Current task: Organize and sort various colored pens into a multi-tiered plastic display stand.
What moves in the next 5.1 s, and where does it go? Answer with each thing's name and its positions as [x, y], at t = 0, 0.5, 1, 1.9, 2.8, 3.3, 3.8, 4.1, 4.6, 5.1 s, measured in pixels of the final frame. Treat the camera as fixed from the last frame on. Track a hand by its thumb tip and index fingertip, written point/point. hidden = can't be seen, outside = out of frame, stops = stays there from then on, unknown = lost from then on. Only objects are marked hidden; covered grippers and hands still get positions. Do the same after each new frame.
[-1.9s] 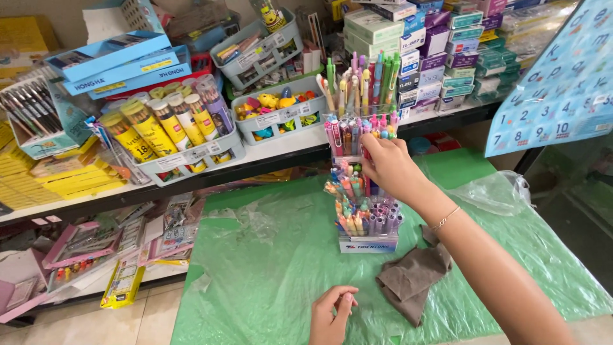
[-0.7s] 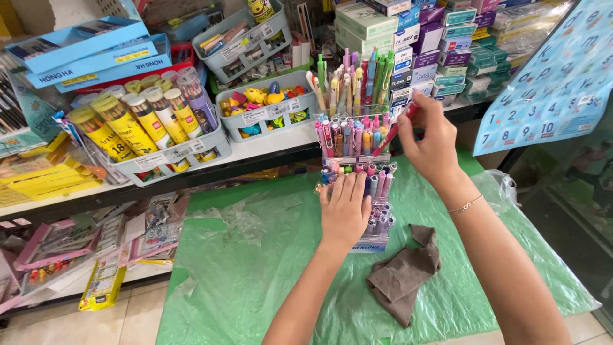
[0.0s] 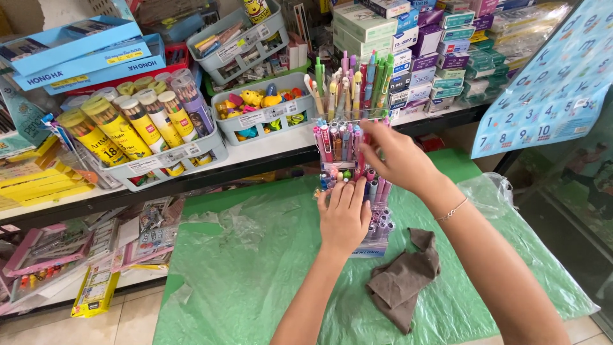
brown cleaning cloth: [404, 279] [404, 279] [404, 279] [404, 279] [404, 279] [404, 279] [404, 279] [404, 279] [397, 289] [335, 341]
hot pink pen with white clip: [325, 142] [325, 142] [325, 142] [325, 142] [325, 142] [325, 145] [320, 135] [295, 144] [335, 256] [332, 241]
left hand: [367, 202]/[362, 179] [364, 202]/[362, 179] [365, 204]/[362, 181] [350, 217]/[345, 192] [304, 224]/[314, 206] [321, 135]/[318, 123] [328, 113]/[313, 103] [277, 113]/[271, 105] [324, 220]/[328, 207] [338, 235]/[339, 229]
right hand: [361, 149]/[362, 123] [357, 154]/[356, 136] [363, 161]/[365, 149] [383, 185]/[389, 162] [395, 207]/[394, 192] [347, 163]/[343, 149] [343, 169]/[338, 150] [368, 221]/[362, 212] [395, 278]/[398, 270] [340, 261]/[341, 241]

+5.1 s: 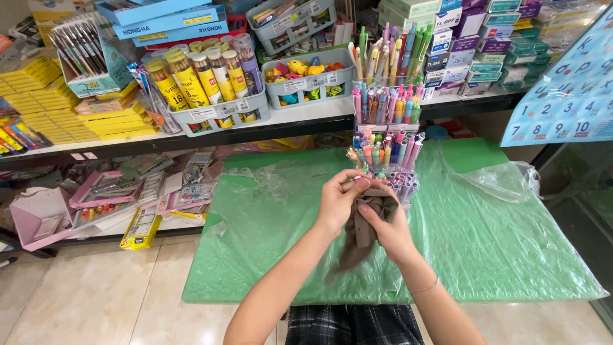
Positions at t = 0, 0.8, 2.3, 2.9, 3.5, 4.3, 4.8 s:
brown cleaning cloth: [362, 230] [358, 234] [354, 251] [352, 250] [361, 235] [363, 233] [367, 240]
hot pink pen with white clip: [361, 183] [354, 186] [346, 199] [329, 210] [335, 217] [351, 223] [354, 236]
left hand: [367, 180]/[367, 177] [352, 170]/[360, 167] [344, 203]/[355, 202] [325, 211]/[331, 202] [323, 217]/[336, 219] [348, 231]/[359, 227] [348, 246]/[354, 239]
right hand: [364, 207]/[367, 191] [357, 214]/[362, 191] [359, 224]/[357, 209] [362, 232]/[353, 226] [375, 216]/[374, 208] [360, 221]/[361, 210] [361, 229]/[359, 222]

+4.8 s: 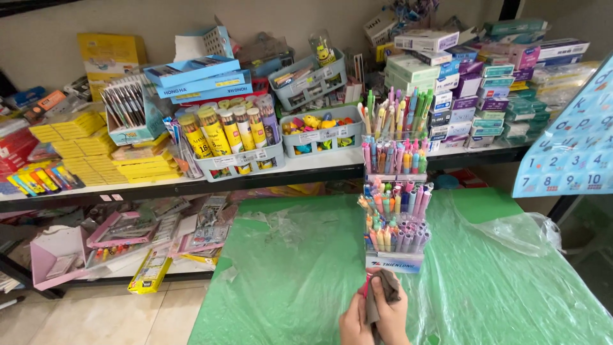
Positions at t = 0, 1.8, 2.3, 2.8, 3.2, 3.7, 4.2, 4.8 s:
brown cleaning cloth: [380, 292] [392, 294] [366, 305] [384, 229] [385, 205] [396, 194] [377, 247] [372, 306]
hot pink pen with white clip: [366, 287] hidden [325, 278] [321, 285] stops
light purple pen: hidden hidden [364, 158] [364, 158] [364, 151] [363, 186] [373, 237] [354, 294]
right hand: [373, 280]/[371, 271] [388, 273]/[377, 282] [366, 276]/[364, 272] [375, 208]/[378, 186] [373, 174]/[375, 156] [411, 168]/[399, 166] [360, 217]/[362, 196] [358, 308]/[352, 280]

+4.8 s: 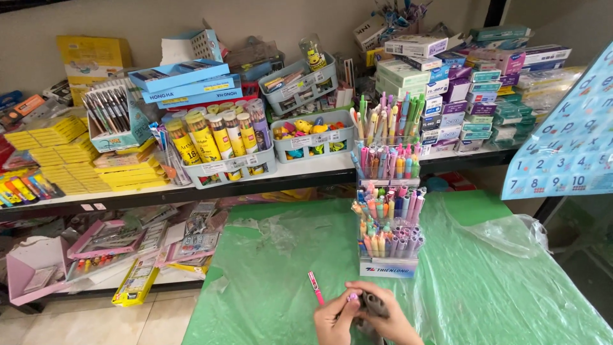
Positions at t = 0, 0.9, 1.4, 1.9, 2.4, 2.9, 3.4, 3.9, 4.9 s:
brown cleaning cloth: [373, 310] [369, 321] [376, 322] [367, 330] [380, 305] [390, 318] [395, 325] [396, 319] [383, 324]
light purple pen: [353, 299] [340, 305] [353, 295] [332, 298] [333, 291] [378, 323] [384, 318] [379, 314] [375, 304]
left hand: [355, 300]/[356, 291] [324, 298]/[338, 294] [358, 301]/[364, 300] [336, 297]/[334, 293] [329, 307]/[336, 295] [376, 331]/[374, 325] [373, 335]/[373, 329] [364, 328]/[363, 315] [364, 328]/[367, 317]
right hand: [358, 313]/[351, 284] [351, 328]/[347, 308] [367, 316]/[363, 300] [356, 321]/[357, 307] [407, 294]/[396, 278] [383, 307]/[380, 298] [413, 319]/[388, 301] [415, 298]/[402, 295] [380, 311]/[380, 289]

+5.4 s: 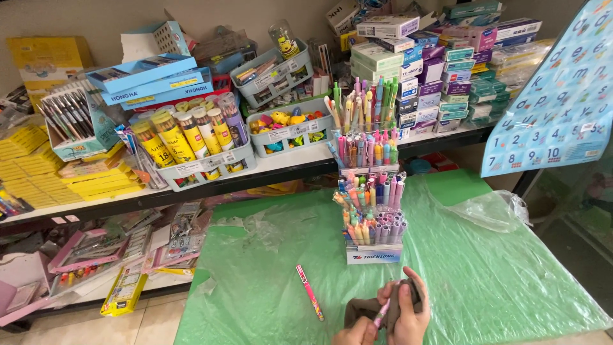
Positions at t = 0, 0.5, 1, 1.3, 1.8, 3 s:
brown cleaning cloth: [380, 309] [374, 305] [380, 309] [379, 310] [369, 313] [340, 327]
light purple pen: [382, 310] [367, 290] [379, 294] [378, 298] [364, 294] [318, 316]
left hand: [372, 324]/[370, 331] [358, 318]/[366, 312] [367, 322]/[372, 328] [367, 323]/[372, 325] [350, 321]/[357, 314] [312, 318]/[313, 311]
right hand: [400, 288]/[401, 270] [380, 291]/[378, 270] [390, 285]/[387, 269] [389, 286]/[385, 271] [365, 298]/[367, 279] [342, 335]/[334, 306]

